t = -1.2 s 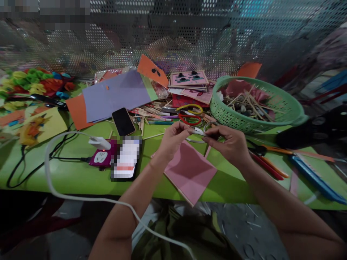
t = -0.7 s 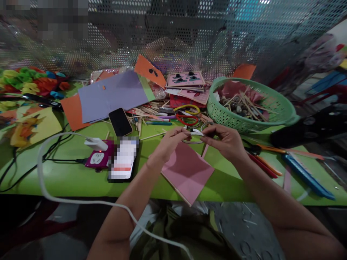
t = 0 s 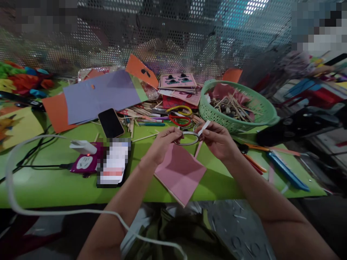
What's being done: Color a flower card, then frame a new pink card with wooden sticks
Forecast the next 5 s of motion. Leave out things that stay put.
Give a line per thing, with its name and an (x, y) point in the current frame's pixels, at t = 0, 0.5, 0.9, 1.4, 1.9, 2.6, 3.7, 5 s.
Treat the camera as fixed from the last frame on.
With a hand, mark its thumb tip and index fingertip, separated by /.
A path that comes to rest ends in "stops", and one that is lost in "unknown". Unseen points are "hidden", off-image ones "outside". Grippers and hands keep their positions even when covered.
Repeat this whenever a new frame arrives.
thin white tape roll: (188, 139) (189, 138) (189, 137) (189, 138) (189, 136) (189, 134) (191, 131) (224, 149)
left hand: (184, 135)/(179, 138) (182, 135)/(178, 137) (184, 134)/(180, 137) (190, 132)/(185, 139) (185, 132)/(188, 136) (180, 127)/(185, 134) (181, 132)/(179, 133) (167, 133)/(168, 134)
right hand: (201, 132)/(201, 131) (205, 129)/(204, 131) (205, 131)/(202, 131) (194, 136)/(193, 132) (196, 136)/(194, 132) (198, 132)/(197, 130) (199, 131)/(200, 128) (248, 167)/(242, 165)

